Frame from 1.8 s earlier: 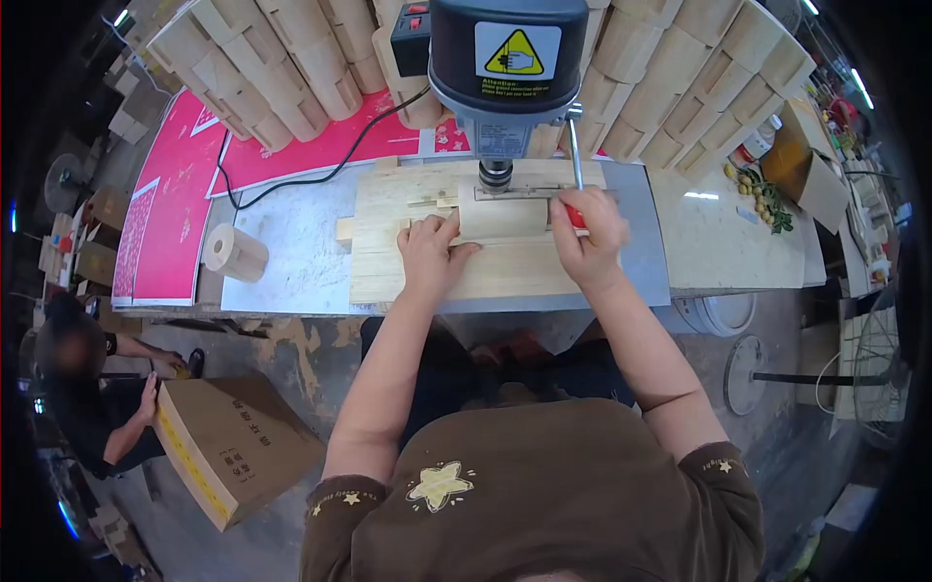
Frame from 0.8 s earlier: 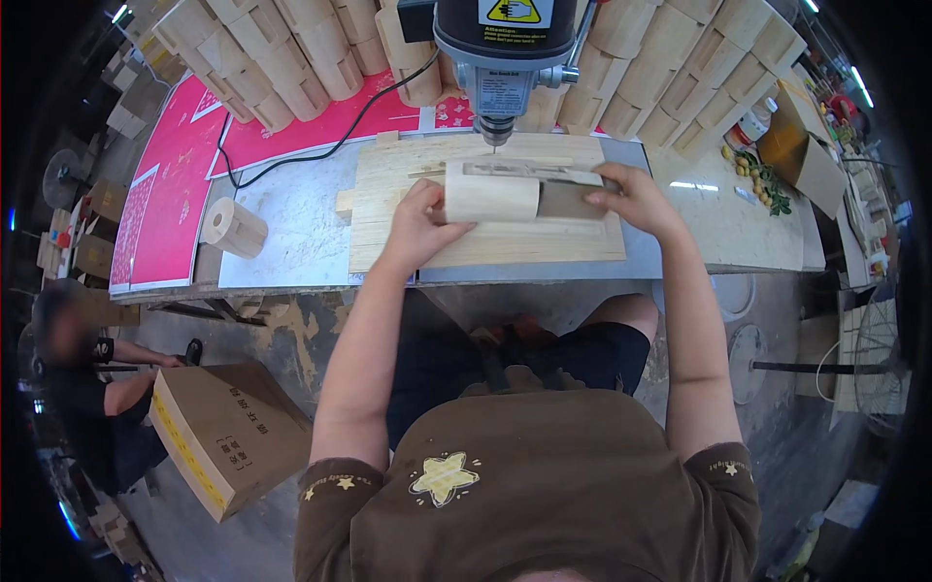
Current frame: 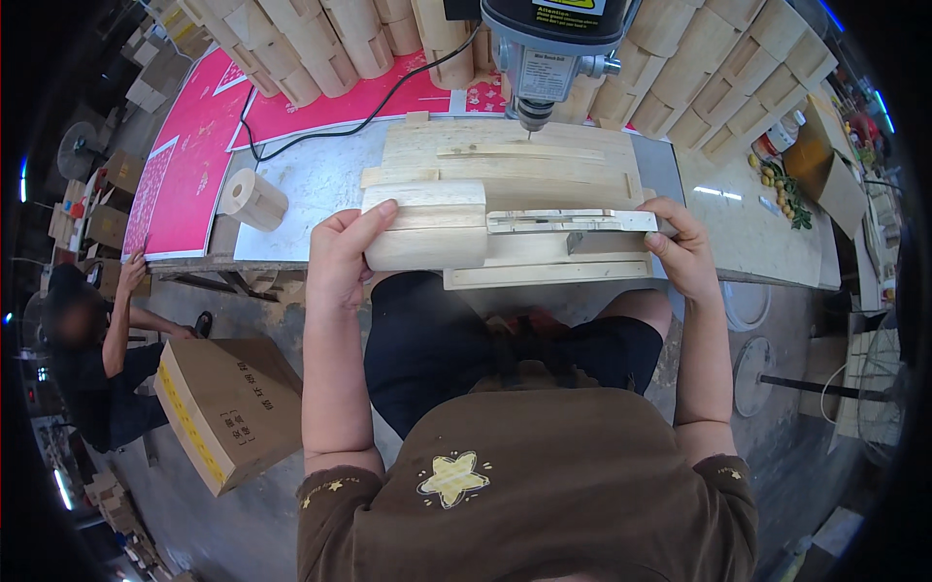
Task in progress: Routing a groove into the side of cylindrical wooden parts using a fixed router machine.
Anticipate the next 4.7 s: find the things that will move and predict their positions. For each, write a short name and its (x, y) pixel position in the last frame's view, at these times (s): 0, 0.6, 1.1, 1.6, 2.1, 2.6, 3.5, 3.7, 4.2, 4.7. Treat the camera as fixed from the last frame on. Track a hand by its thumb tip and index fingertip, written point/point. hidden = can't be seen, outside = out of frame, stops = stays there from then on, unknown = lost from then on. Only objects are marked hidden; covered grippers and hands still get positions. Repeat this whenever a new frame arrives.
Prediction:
grooved wooden cylinder: (425, 227) (465, 233) (512, 210) (504, 164) (505, 166) (502, 169) (534, 168) stops
wooden jig with slotted guide arm: (553, 250) (570, 246) (567, 221) (555, 171) (559, 172) (554, 176) (586, 175) stops
drill press feed lever with red knob: outside outside outside outside outside (652, 141) outside (675, 76) (613, 168) outside
left hand: (387, 201)/(386, 224) (429, 200)/(429, 227) (456, 193)/(473, 212) (477, 203)/(462, 164) (480, 205)/(471, 165) (476, 205)/(466, 178) (506, 205)/(494, 166) (504, 206)/(489, 168) (506, 208)/(494, 169) (506, 199)/(497, 172)
right hand: (643, 239)/(638, 217) (657, 235)/(653, 213) (605, 219)/(605, 199) (585, 171)/(592, 149) outside (626, 131)/(635, 134) outside (641, 60)/(644, 66) (595, 159)/(599, 149) outside

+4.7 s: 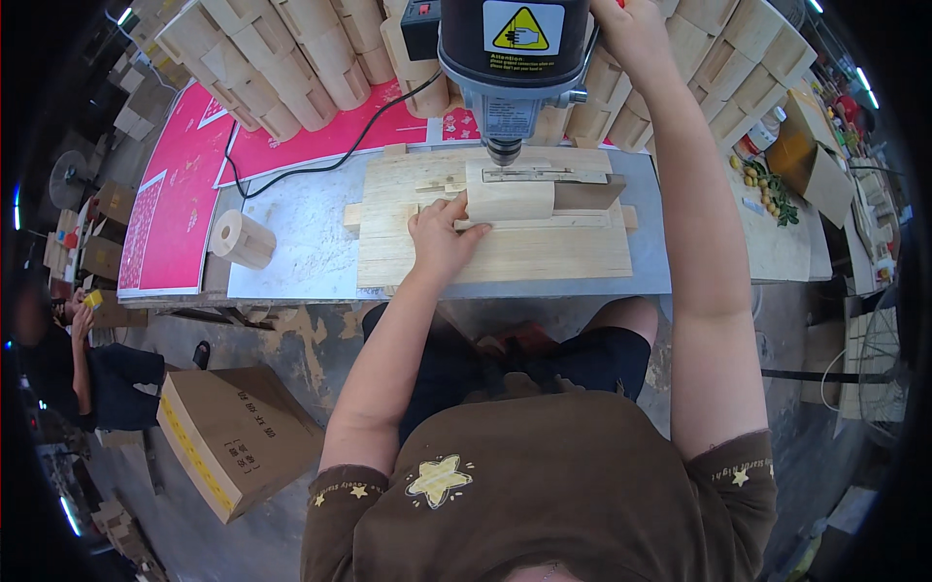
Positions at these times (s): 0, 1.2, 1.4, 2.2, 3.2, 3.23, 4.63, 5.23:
grooved wooden cylinder: (510, 192) (401, 268) (417, 274) (498, 214) (474, 196) (472, 197) (503, 192) (509, 196)
wooden jig with slotted guide arm: (562, 195) (530, 266) (536, 275) (553, 218) (530, 201) (528, 201) (558, 196) (563, 201)
drill press feed lever with red knob: (617, 4) (606, 5) (606, 5) (606, 5) (643, 63) (643, 90) (620, 147) (594, 201)
left hand: (484, 227)/(473, 201) (366, 238)/(368, 254) (382, 241)/(384, 265) (477, 259)/(456, 217) (453, 239)/(442, 204) (454, 239)/(443, 203) (480, 233)/(465, 194) (489, 234)/(475, 199)
right hand: outside/(584, 1) (594, 262)/(595, 236) (602, 273)/(603, 246) (575, 215)/(576, 193) (599, 35)/(604, 32) (601, 62)/(606, 60) (602, 128)/(600, 134) (583, 187)/(581, 175)

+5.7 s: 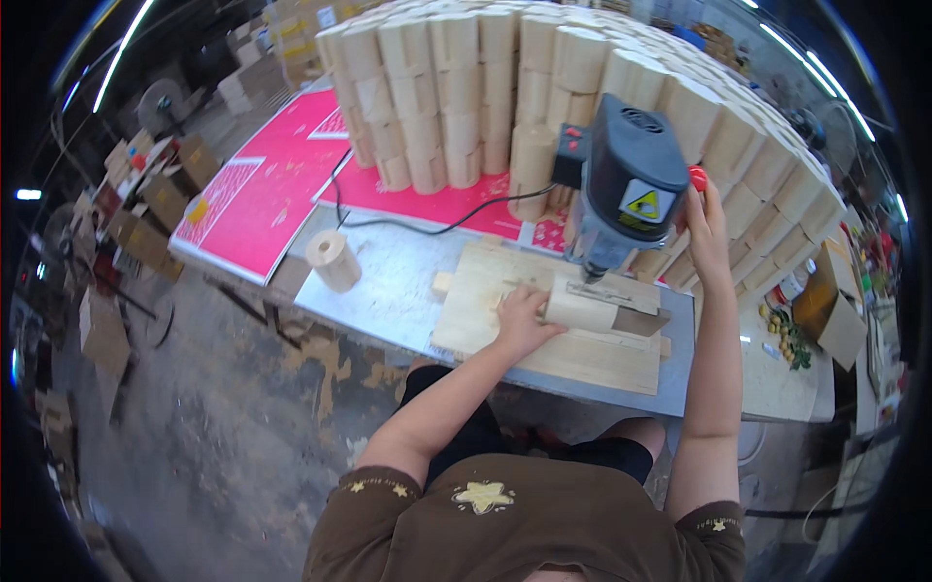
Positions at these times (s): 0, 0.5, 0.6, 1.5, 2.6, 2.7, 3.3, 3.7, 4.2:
grooved wooden cylinder: (581, 304) (526, 328) (444, 304) (337, 241) (338, 232) stops
grooved wooden cylinder: (533, 153) (533, 153) (533, 153) (533, 153) (533, 153) (533, 153) (535, 146) (507, 146) (504, 311)
wooden jig with slotted guide arm: (623, 319) (609, 354) (600, 378) (596, 382) (588, 380) (587, 378) (591, 383) stops
left hand: (560, 329)/(552, 296) (508, 347)/(500, 314) (435, 321)/(425, 290) (354, 248)/(364, 228) (454, 183)/(448, 149) (497, 168)/(486, 135) (555, 159)/(512, 142) (506, 149)/(472, 140) (488, 280)/(495, 255)
right hand: (681, 193)/(677, 186) (649, 366)/(651, 353) (657, 382)/(660, 371) (654, 395)/(659, 382) (642, 397)/(649, 384) (641, 396)/(648, 384) (634, 399)/(641, 388) unknown

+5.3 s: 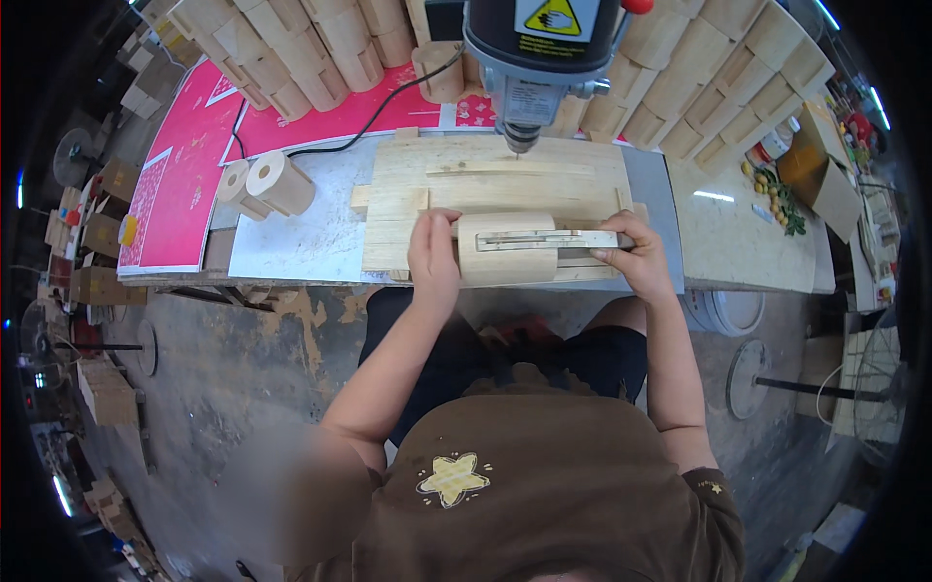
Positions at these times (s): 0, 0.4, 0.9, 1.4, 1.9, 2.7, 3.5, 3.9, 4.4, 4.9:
grooved wooden cylinder: (507, 249) (526, 195) (491, 185) (493, 183) (489, 185) (527, 182) (527, 189) (529, 184) (504, 220) (414, 230)
wooden jig with slotted guide arm: (562, 255) (576, 200) (544, 188) (547, 188) (544, 190) (579, 189) (579, 193) (580, 191) (563, 231) (570, 253)
drill press feed lever with red knob: (638, 3) (638, 3) (638, 3) outside (629, 185) outside (616, 190) outside (639, 0) (639, 0)
left hand: (430, 214)/(443, 207) (500, 242)/(481, 194) (467, 225)/(459, 190) (466, 221)/(456, 198) (465, 224)/(458, 190) (499, 221)/(487, 185) (499, 223)/(487, 186) (501, 221)/(488, 185) (471, 245)/(456, 220) (383, 202)/(377, 226)
right hand: (593, 253)/(598, 235) (600, 200)/(607, 183) (574, 180)/(581, 139) outside (610, 171)/(607, 162) outside/(632, 4) (603, 179)/(602, 164) outside (610, 233)/(613, 212) (638, 271)/(647, 249)

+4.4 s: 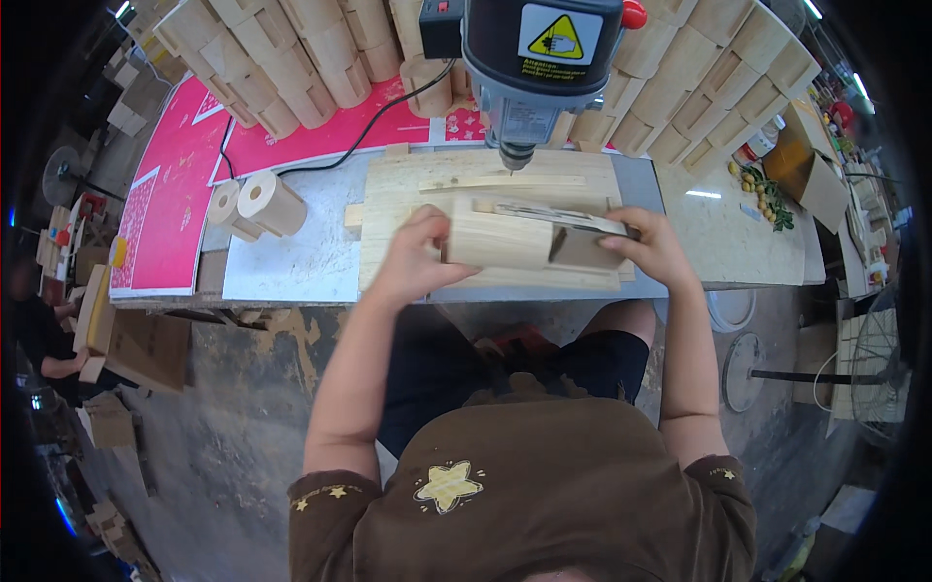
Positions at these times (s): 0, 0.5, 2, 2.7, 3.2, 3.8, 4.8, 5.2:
grooved wooden cylinder: (501, 236) (415, 250) (492, 198) (491, 199) (490, 199) hidden (523, 195) (521, 196)
wooden jig with slotted guide arm: (559, 244) (568, 267) (544, 201) (542, 203) (541, 204) hidden (575, 200) (572, 201)
drill press feed lever with red knob: (633, 15) (633, 15) (633, 15) (654, 163) (612, 209) (674, 66) (659, 21) (638, 15)
left hand: (469, 262)/(453, 237) (382, 224)/(376, 248) (465, 240)/(455, 198) (464, 239)/(454, 210) (464, 239)/(454, 208) unknown
right hand: (605, 244)/(607, 223) (635, 283)/(643, 261) (576, 184)/(584, 153) (632, 145)/(633, 140) (594, 187)/(595, 179) (645, 42)/(649, 58) (624, 2)/(628, 17) (597, 177)/(596, 153)

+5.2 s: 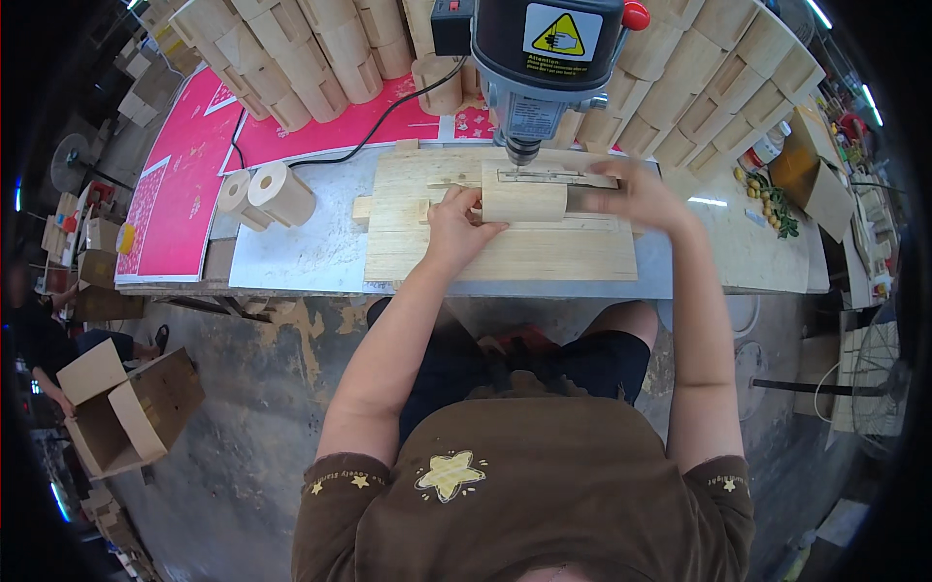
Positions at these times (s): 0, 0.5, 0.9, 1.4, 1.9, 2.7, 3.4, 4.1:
grooved wooden cylinder: (524, 194) (379, 245) (396, 245) (492, 252) (513, 222) (493, 196) stops
wooden jig with slotted guide arm: (574, 199) (556, 321) (553, 273) (560, 262) (565, 231) (544, 200) stops
drill press feed lever with red knob: (635, 16) (635, 16) (635, 16) (635, 16) (635, 16) (635, 16) (652, 21) (603, 201)
left hand: (506, 227)/(492, 200) (349, 236)/(352, 237) (351, 224)/(358, 245) (418, 214)/(441, 248) (469, 233)/(467, 220) (472, 239)/(455, 194) (465, 236)/(458, 204) (467, 233)/(458, 212)
right hand: (599, 175)/(598, 152) (619, 309)/(616, 287) (637, 275)/(645, 254) (599, 260)/(606, 235) (592, 232)/(595, 207) (567, 199)/(572, 173) outside/(630, 20) (588, 185)/(587, 173)

